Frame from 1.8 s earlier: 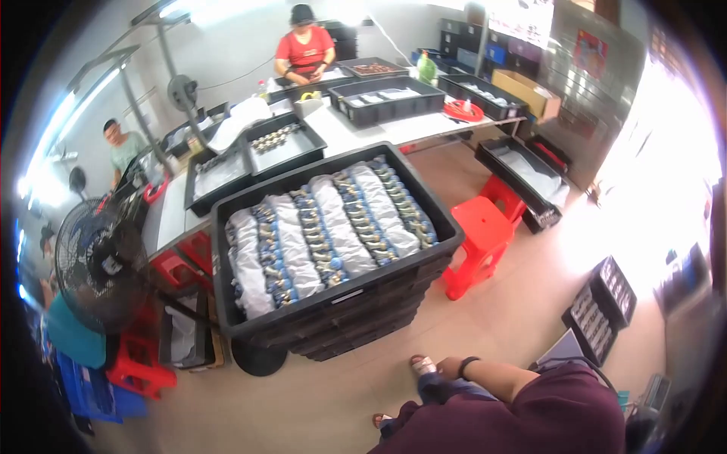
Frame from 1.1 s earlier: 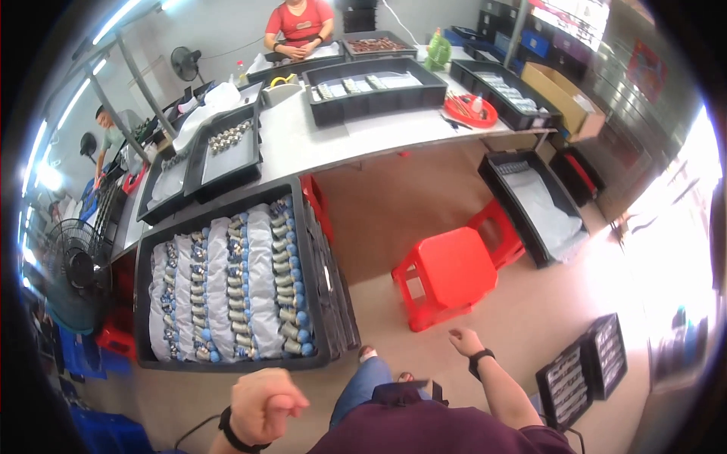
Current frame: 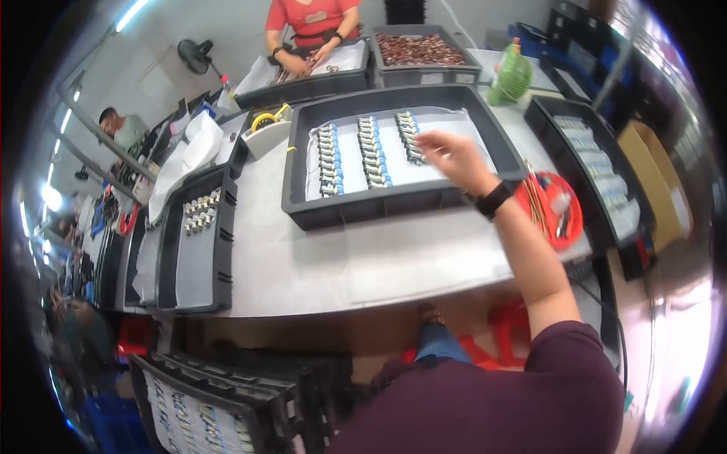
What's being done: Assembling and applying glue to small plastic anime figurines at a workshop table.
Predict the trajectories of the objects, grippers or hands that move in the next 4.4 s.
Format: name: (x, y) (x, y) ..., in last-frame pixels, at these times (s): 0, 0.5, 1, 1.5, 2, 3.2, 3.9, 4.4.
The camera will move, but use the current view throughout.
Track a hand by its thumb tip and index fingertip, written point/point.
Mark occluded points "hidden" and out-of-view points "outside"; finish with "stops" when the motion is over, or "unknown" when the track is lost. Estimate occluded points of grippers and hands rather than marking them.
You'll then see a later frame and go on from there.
bunch of blue-haired figurines: (415, 151) (415, 151) (412, 146) (410, 146) (456, 183) (451, 228) stops
bunch of blue-haired figurines: (377, 175) (377, 175) (382, 171) (379, 175) (374, 162) (415, 218) stops
bunch of blue-haired figurines: (408, 128) (408, 128) (408, 128) (408, 128) (408, 128) (394, 101) (415, 110) (468, 185)
bunch of blue-haired figurines: (371, 150) (371, 150) (371, 150) (371, 150) (371, 150) (372, 145) (371, 153) (402, 209)
left hand: outside (423, 67)/(423, 60) (376, 110)/(384, 100) (379, 123)/(385, 110) (381, 120)/(388, 106) (366, 97)/(371, 82) (371, 118)/(374, 106) (396, 116)/(400, 104)
right hand: (425, 150)/(419, 141) (447, 79)/(438, 72) (405, 95)/(392, 86) (400, 101)/(395, 94) (430, 96)/(422, 89) (390, 85)/(378, 74) (405, 90)/(395, 82) (453, 144)/(442, 134)

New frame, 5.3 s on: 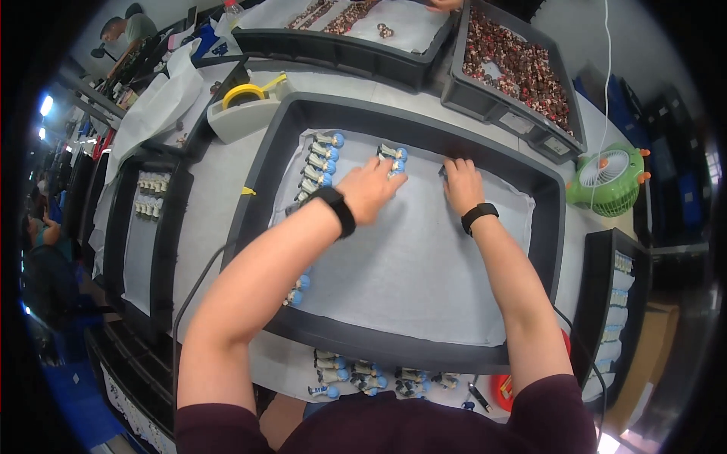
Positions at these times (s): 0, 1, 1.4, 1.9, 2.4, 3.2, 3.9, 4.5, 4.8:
blue-haired figurine: (452, 171) (448, 371) (448, 371) (448, 371) (448, 371) (448, 371) hidden hidden hidden
bunch of blue-haired figurines: (391, 166) (373, 363) (352, 381) (358, 378) (358, 378) (358, 378) (358, 378) hidden hidden
bunch of blue-haired figurines: (298, 289) (298, 289) (298, 289) (262, 303) (291, 314) (386, 412) (325, 396) hidden hidden
bunch of blue-haired figurines: (307, 195) (307, 195) (307, 195) (307, 195) (308, 217) (312, 243) (298, 244) (265, 374) (281, 384)
bunch of blue-haired figurines: (323, 157) (323, 157) (323, 157) (323, 157) (323, 157) (323, 157) (308, 162) (303, 179) (297, 239)
left hand: (372, 214)/(402, 180) (346, 435)/(384, 425) (306, 445)/(321, 441) (233, 446)/(232, 431) (242, 293)/(264, 243) (295, 313)/(313, 266) (249, 279)/(267, 248) (237, 386)/(235, 372) (271, 408)/(265, 393)
right hand: (452, 181)/(449, 166) (441, 432)/(443, 423) (247, 378)/(231, 363) (239, 348)/(224, 321) (279, 368)/(256, 351) (381, 442)/(368, 427) (256, 196)/(251, 158) (269, 222)/(263, 201) (253, 309)/(238, 287)

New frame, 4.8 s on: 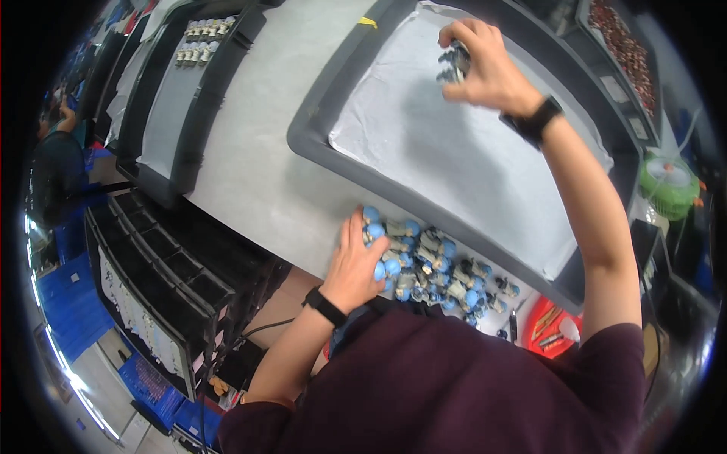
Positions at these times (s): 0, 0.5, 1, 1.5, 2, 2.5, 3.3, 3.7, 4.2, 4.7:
gray paper-lined tray with yellow tape: (471, 131) (471, 131) (471, 131) (536, 332) outside hidden (82, 137) (156, 121) stops
bunch of blue-haired figurines: (376, 244) (420, 304) (456, 380) hidden hidden hidden hidden hidden hidden hidden
bunch of blue-haired figurines: (456, 62) (537, 380) (563, 407) hidden hidden hidden hidden hidden hidden hidden
left hand: (378, 275)/(385, 245) (432, 347)/(448, 304) (432, 381)/(399, 339) (199, 286)/(184, 209) outside/(119, 439) (76, 387)/(71, 376) (66, 240)/(70, 239) (103, 439)/(114, 442) outside outside/(152, 451)
right hand: (453, 87)/(449, 46) (524, 396)/(532, 382) (586, 406)/(614, 393) (594, 406)/(606, 388) outside unknown

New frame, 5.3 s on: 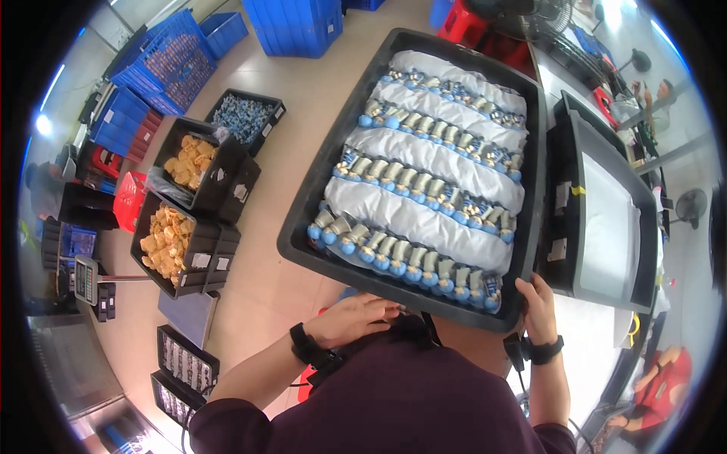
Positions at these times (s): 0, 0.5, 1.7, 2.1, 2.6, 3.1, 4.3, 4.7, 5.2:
black tray packed with figurines and tissue: (423, 182) (506, 244) (370, 58) (381, 94) (395, 90) (436, 149) (580, 364) stops
left hand: (383, 309)/(398, 297) (482, 401)/(495, 377) outside (230, 86)/(232, 90) (186, 99)/(188, 102) (241, 131)/(244, 132) (534, 370)/(530, 362) (545, 374)/(538, 364) (558, 366)/(538, 356)
right hand: (520, 282)/(516, 274) (585, 349)/(579, 338) outside/(482, 17) (486, 49)/(486, 71) (518, 35)/(523, 55) (554, 100)/(546, 113) (660, 361)/(650, 362) (662, 371)/(654, 372) (665, 366)/(657, 369)

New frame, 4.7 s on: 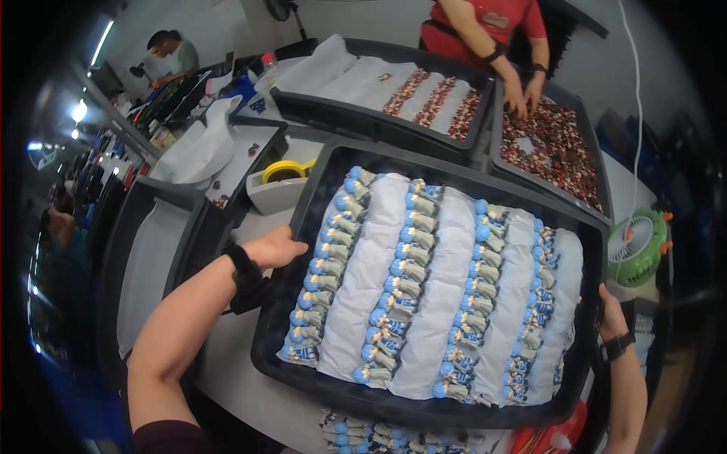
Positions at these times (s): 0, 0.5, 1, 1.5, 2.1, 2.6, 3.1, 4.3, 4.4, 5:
black tray packed with figurines and tissue: (432, 289) (429, 291) (455, 281) stops
left hand: (303, 247)/(301, 241) (306, 225)/(296, 228) (225, 318)/(227, 357) (314, 424)/(310, 429) (324, 410)/(332, 388) (296, 399)/(299, 381) (242, 417)/(240, 404) outside outside outside
right hand: (601, 285)/(586, 291) (602, 276)/(588, 286) (634, 362)/(610, 378) outside (390, 425)/(391, 423) (444, 397)/(446, 391) (433, 383)/(434, 374) outside outside outside

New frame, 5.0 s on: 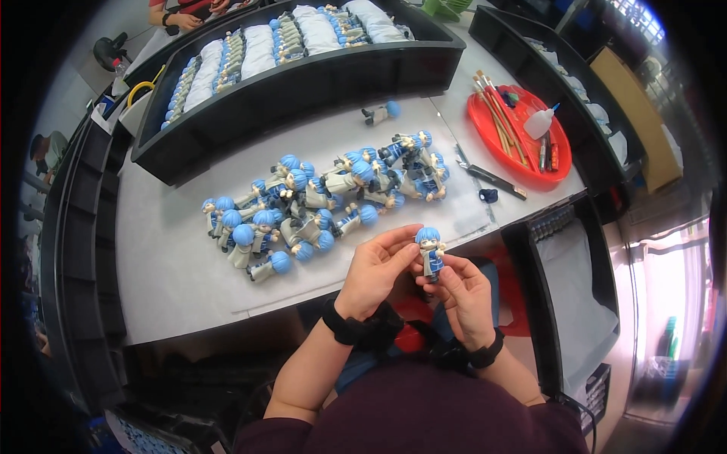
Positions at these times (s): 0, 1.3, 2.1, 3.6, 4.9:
blue-haired figurine: (429, 253) (387, 238) (407, 253) (144, 291) (144, 291)
blue-haired figurine: hidden (435, 229) (429, 248) (163, 279) (163, 279)
blue-haired figurine: (241, 244) (241, 244) (241, 244) (248, 260) (363, 275)
left hand: (416, 247)/(423, 229) (409, 243)/(391, 214) (435, 266)/(409, 228) (263, 269)/(245, 241) (352, 270)/(350, 244)
right hand: (444, 269)/(437, 257) (468, 228)/(454, 201) (451, 240)/(436, 221) (431, 245)/(426, 231) (383, 300)/(384, 277)

